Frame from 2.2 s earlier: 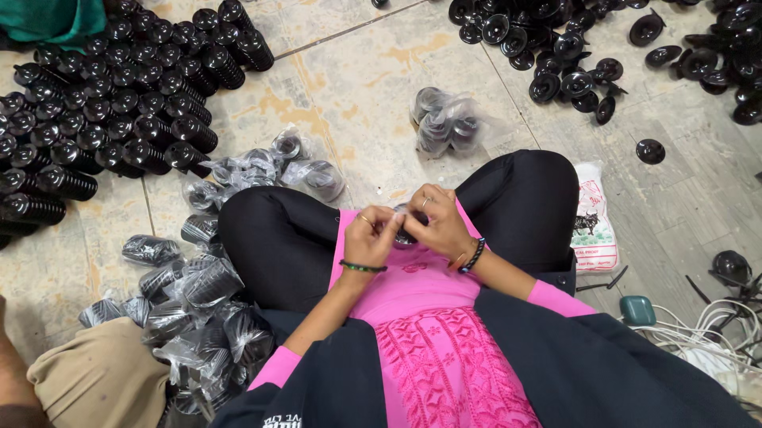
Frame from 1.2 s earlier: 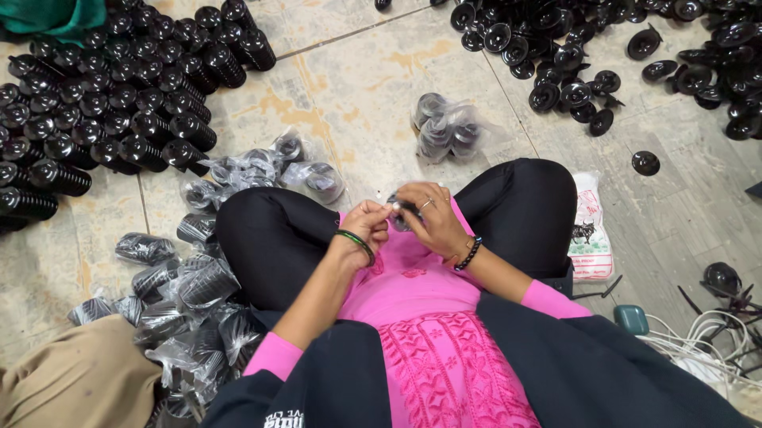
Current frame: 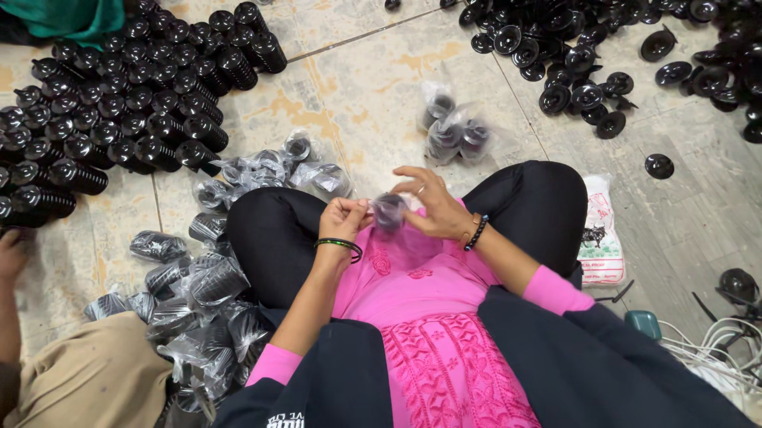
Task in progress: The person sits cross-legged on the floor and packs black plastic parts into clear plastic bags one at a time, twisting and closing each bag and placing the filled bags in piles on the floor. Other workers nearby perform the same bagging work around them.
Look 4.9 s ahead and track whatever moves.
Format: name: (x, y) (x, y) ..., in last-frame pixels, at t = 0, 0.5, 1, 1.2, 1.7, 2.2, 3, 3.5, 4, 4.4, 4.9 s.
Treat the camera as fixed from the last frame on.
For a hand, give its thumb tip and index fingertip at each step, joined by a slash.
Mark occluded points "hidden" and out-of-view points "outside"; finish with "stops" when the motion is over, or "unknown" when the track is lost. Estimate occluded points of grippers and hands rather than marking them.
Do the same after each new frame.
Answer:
black ribbed plastic part in clear bag: (389, 212) (380, 211) (395, 221) (401, 240) (407, 234) (402, 233) (407, 224) (408, 238) (406, 225) (403, 219) (415, 216)
left hand: (361, 199)/(357, 206) (353, 202)/(349, 209) (378, 193)/(379, 203) (399, 213)/(395, 224) (400, 228)/(389, 232) (392, 221)/(388, 225) (391, 218)/(383, 223) (400, 225)/(394, 228) (389, 211)/(381, 215) (395, 213)/(389, 218) (370, 205)/(367, 215)
right hand: (405, 215)/(395, 193) (399, 225)/(398, 214) (407, 250)/(397, 241) (409, 229)/(407, 219) (405, 219)/(403, 211) (402, 224)/(401, 222) (403, 228)/(410, 222) (410, 226)/(412, 221) (402, 226)/(396, 208) (409, 221)/(407, 217) (429, 209)/(432, 209)

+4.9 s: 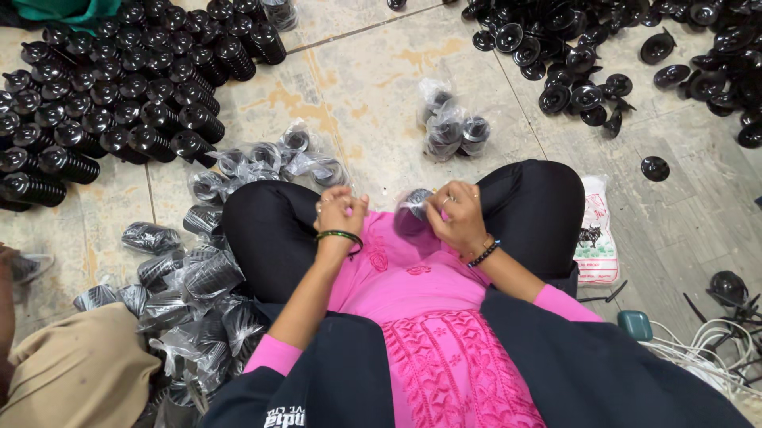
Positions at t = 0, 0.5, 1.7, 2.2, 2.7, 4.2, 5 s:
black ribbed plastic part in clear bag: (413, 213) (412, 219) (416, 239) (429, 240) (407, 233) (390, 206) hidden
left hand: (368, 200)/(365, 210) (398, 223)/(402, 210) (403, 220)/(409, 219) (413, 220)/(420, 220) (403, 221)/(404, 213) (399, 218)/(398, 213) (273, 296)/(267, 280)
right hand: (428, 206)/(431, 206) (422, 217)/(421, 212) (409, 227)/(407, 221) (422, 211)/(422, 211) (414, 222)/(411, 212) (408, 219)/(412, 216) (459, 148)/(465, 150)

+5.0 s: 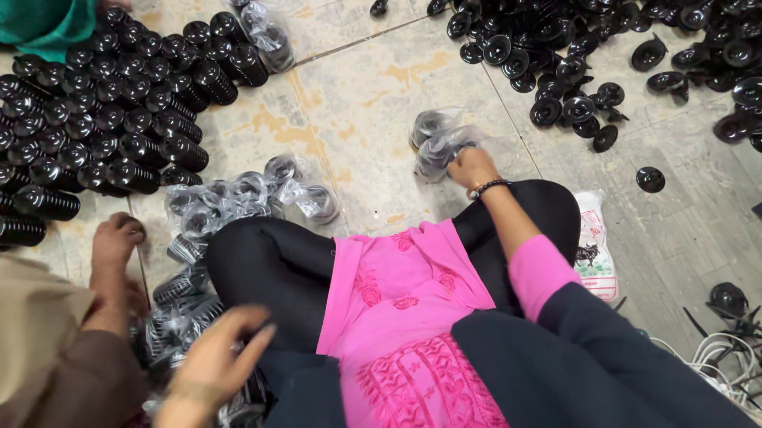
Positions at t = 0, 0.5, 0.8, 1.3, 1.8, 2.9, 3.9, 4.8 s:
black ribbed plastic part in clear bag: (438, 156) (432, 159) (422, 170) (380, 235) (374, 276) (392, 295) (393, 303) (379, 301)
left hand: (264, 336)/(257, 318) (415, 155)/(414, 163) (406, 161)/(411, 167) (379, 215)/(395, 203) (374, 270)/(382, 236) (377, 279)/(376, 268) (368, 293)/(361, 296) (334, 270)/(330, 263)
right hand: (451, 165)/(457, 165) (449, 135)/(441, 143) (432, 149)/(421, 149) (411, 213)/(409, 200) (412, 238)/(411, 244) (405, 260)/(405, 263) (399, 269)/(400, 269) (390, 302)/(397, 292)

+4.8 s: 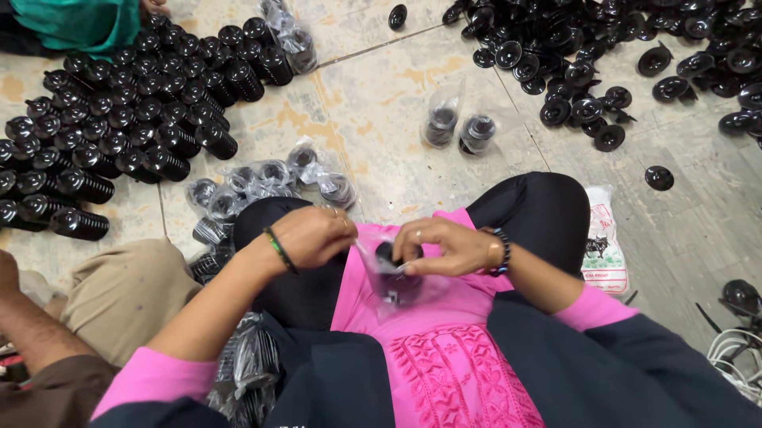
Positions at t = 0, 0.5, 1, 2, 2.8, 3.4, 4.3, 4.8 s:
black ribbed plastic part in clear bag: (396, 273) (394, 250) (404, 240) (409, 265) (411, 255) (412, 256) (409, 242) (412, 223)
left hand: (353, 244)/(350, 238) (374, 246)/(361, 242) (388, 249)/(375, 251) (414, 258)/(405, 258) (409, 238)/(402, 244) (401, 242)/(392, 246) (410, 234)/(400, 233) (405, 223)/(398, 228)
right hand: (408, 272)/(413, 264) (431, 231)/(435, 227) (434, 231)/(437, 227) (415, 251)/(410, 245) (411, 251)/(403, 237) (412, 253)/(413, 247) (416, 236)/(416, 228) (420, 224)/(425, 224)

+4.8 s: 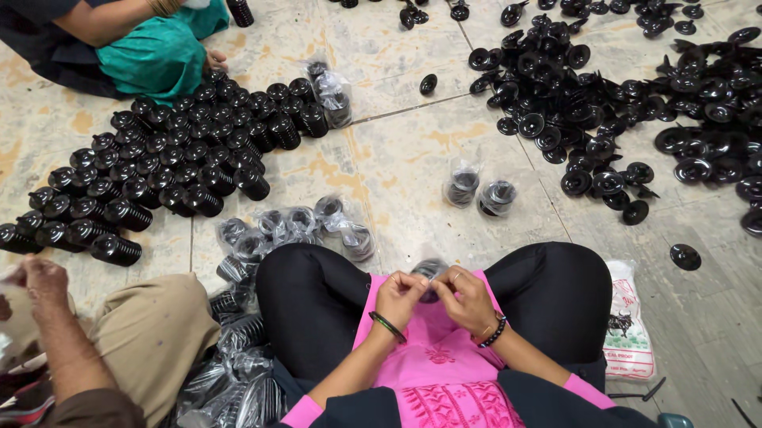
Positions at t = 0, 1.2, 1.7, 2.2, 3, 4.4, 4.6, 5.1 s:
black ribbed plastic part in clear bag: (429, 281) (420, 300) (420, 299) (426, 315) (418, 306) hidden hidden hidden
black ribbed plastic part in clear bag: (462, 187) (462, 187) (462, 187) (462, 187) (462, 187) (448, 192) (440, 203) (426, 250)
left hand: (422, 279)/(414, 283) (429, 306)/(430, 300) (422, 305)/(420, 301) (422, 309)/(423, 303) (405, 293)/(411, 296) (416, 206)/(421, 215) (416, 201)/(418, 205) (389, 224)/(390, 229)
right hand: (437, 283)/(441, 283) (437, 304)/(431, 292) (431, 306)/(436, 302) (429, 310)/(430, 312) (422, 299)/(424, 293) (428, 204)/(440, 201) (422, 222)/(427, 213) (450, 249)/(433, 229)

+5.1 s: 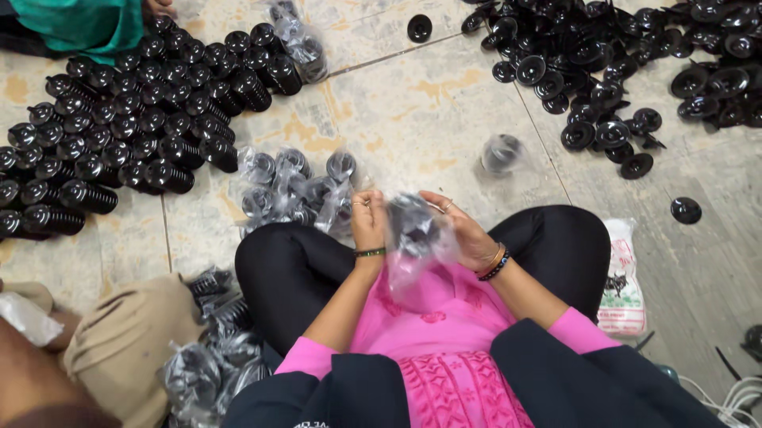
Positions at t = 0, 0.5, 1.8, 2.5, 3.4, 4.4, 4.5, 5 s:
black ribbed plastic part in clear bag: (416, 231) (408, 308) (399, 273) (430, 288) (424, 271) (429, 301) (446, 312) (422, 296)
left hand: (375, 194)/(377, 199) (414, 257)/(412, 255) (383, 230)/(388, 244) (430, 276)/(415, 277) (408, 253)/(396, 258) (421, 271)/(413, 281) (422, 284)/(410, 287) (419, 278)/(409, 283)
right hand: (441, 222)/(423, 199) (421, 283)/(424, 281) (440, 277)/(439, 272) (435, 270)/(437, 265) (438, 267)/(441, 264) (437, 290)/(435, 283) (438, 288)/(438, 281) (426, 299)/(421, 268)

